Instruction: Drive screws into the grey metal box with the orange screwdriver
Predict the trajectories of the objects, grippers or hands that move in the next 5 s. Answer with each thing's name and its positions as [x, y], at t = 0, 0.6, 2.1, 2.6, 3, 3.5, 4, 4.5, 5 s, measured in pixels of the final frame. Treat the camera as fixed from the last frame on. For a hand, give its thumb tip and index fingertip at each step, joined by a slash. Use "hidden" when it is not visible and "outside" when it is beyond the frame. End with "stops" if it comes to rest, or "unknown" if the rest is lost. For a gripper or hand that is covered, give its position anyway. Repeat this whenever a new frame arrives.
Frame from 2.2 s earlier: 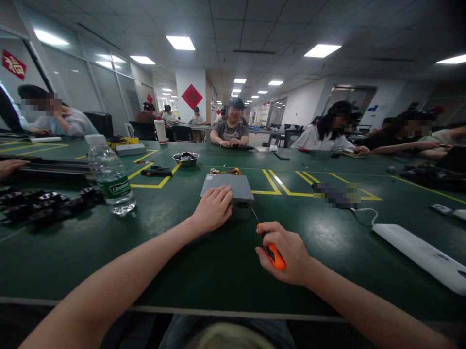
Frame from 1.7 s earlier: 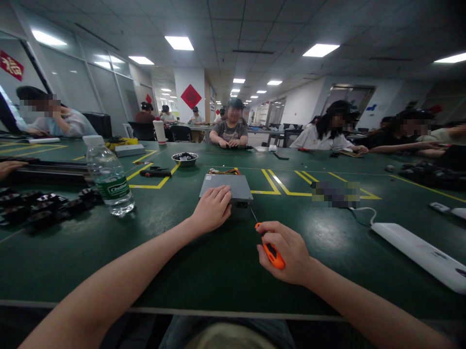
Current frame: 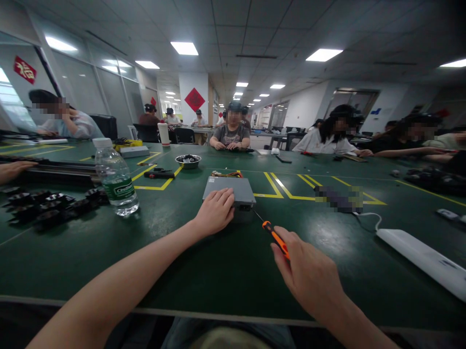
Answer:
orange and black screwdriver: [272, 232] [268, 236] [260, 247] [262, 247] [262, 246] [259, 246] [260, 240] [263, 247] [266, 240]
left hand: [234, 209]/[236, 198] [234, 209]/[236, 198] [234, 218]/[230, 197] [230, 217]/[230, 198] stops
right hand: [278, 245]/[275, 231] [273, 249]/[269, 241] [258, 252]/[258, 253] [259, 254]/[261, 246] [260, 252]/[262, 243] [252, 251]/[257, 242] [251, 250]/[255, 245] [257, 260]/[255, 254] [259, 257]/[261, 243]

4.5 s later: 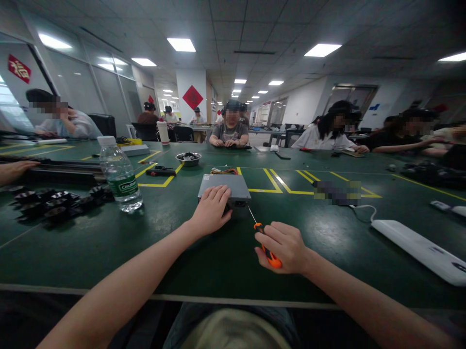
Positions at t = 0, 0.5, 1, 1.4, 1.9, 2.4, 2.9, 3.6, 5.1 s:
orange and black screwdriver: [263, 237] [265, 230] [261, 237] [263, 235] [264, 231] [262, 235] [263, 234] [263, 234] [251, 232]
right hand: [258, 248]/[255, 244] [259, 245]/[261, 233] [251, 250]/[256, 245] [260, 246]/[258, 242] [263, 240]/[262, 238] [261, 248]/[258, 243] [263, 246]/[258, 238] [261, 247]/[258, 242] [249, 243]/[248, 237]

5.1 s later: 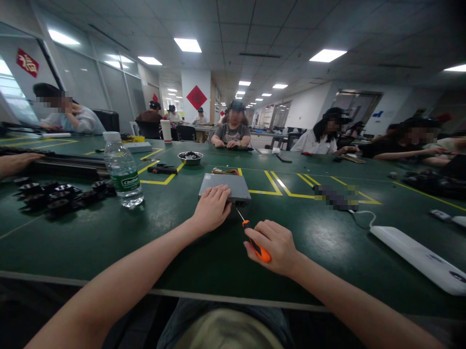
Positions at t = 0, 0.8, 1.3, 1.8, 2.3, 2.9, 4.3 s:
orange and black screwdriver: [250, 232] [246, 227] [247, 226] [248, 226] [247, 223] [245, 232] [249, 221]
right hand: [248, 242]/[247, 236] [245, 240]/[240, 239] [249, 240]/[244, 242] [249, 242]/[243, 243] [249, 238]/[245, 241] [241, 249]/[241, 253] [249, 234]/[243, 236]

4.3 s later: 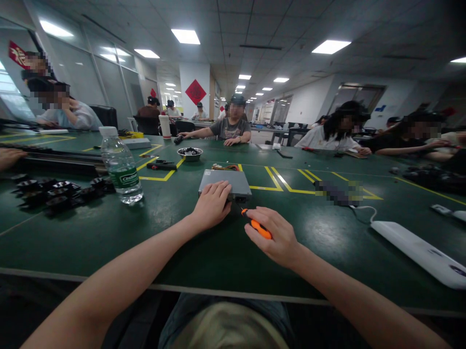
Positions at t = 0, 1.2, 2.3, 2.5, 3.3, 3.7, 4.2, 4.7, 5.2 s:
orange and black screwdriver: [250, 217] [248, 223] [266, 221] [266, 222] [264, 223] [264, 222] [264, 228] [263, 232] [266, 227]
left hand: [229, 202]/[232, 188] [231, 199]/[233, 188] [227, 196]/[232, 195] [226, 198]/[230, 201] [228, 199]/[232, 200] [233, 198]/[237, 184] stops
right hand: [250, 230]/[244, 232] [248, 231]/[241, 236] [266, 232]/[263, 236] [266, 231]/[263, 234] [259, 232]/[256, 229] [262, 233]/[261, 235] [259, 234]/[262, 230] [256, 245]/[259, 242] [266, 238]/[263, 238]

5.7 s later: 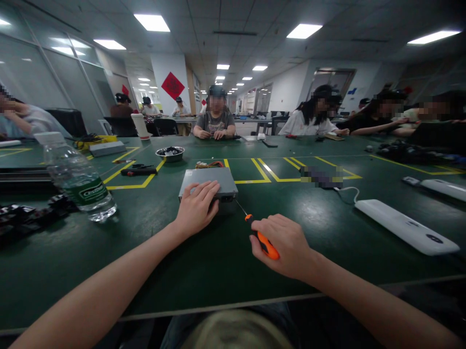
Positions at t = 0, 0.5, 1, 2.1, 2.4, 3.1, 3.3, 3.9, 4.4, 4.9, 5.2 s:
orange and black screwdriver: [255, 227] [252, 230] [252, 226] [251, 231] [246, 234] [248, 234] [249, 235] [242, 236] [232, 234] [234, 228] [231, 224]
right hand: [254, 238]/[252, 233] [249, 242]/[247, 230] [250, 235]/[252, 228] [248, 238]/[252, 229] [247, 242]/[241, 234] [245, 243]/[248, 231] [245, 245]/[248, 232] [239, 247]/[241, 236] [231, 245]/[232, 234] [229, 241]/[232, 228] [229, 238]/[233, 233]

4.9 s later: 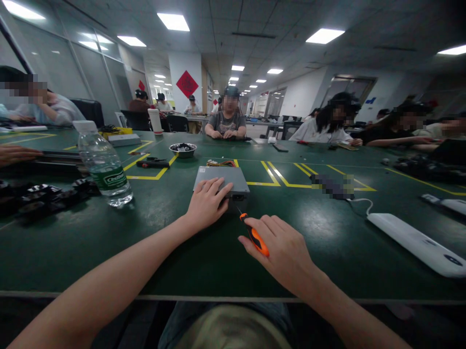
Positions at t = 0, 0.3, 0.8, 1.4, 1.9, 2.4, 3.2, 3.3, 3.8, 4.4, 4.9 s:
orange and black screwdriver: [248, 225] [246, 221] [251, 212] [243, 227] [245, 224] [243, 224] [247, 222] [247, 222] [246, 224] [247, 222] [245, 225]
right hand: [244, 236]/[246, 225] [244, 233]/[247, 230] [250, 221]/[246, 224] [245, 240]/[237, 225] [246, 234]/[240, 226] [243, 237]/[237, 232] [248, 235]/[239, 230] [247, 233]/[239, 233] [244, 237]/[239, 222] [247, 232]/[239, 231] [242, 238]/[238, 243]

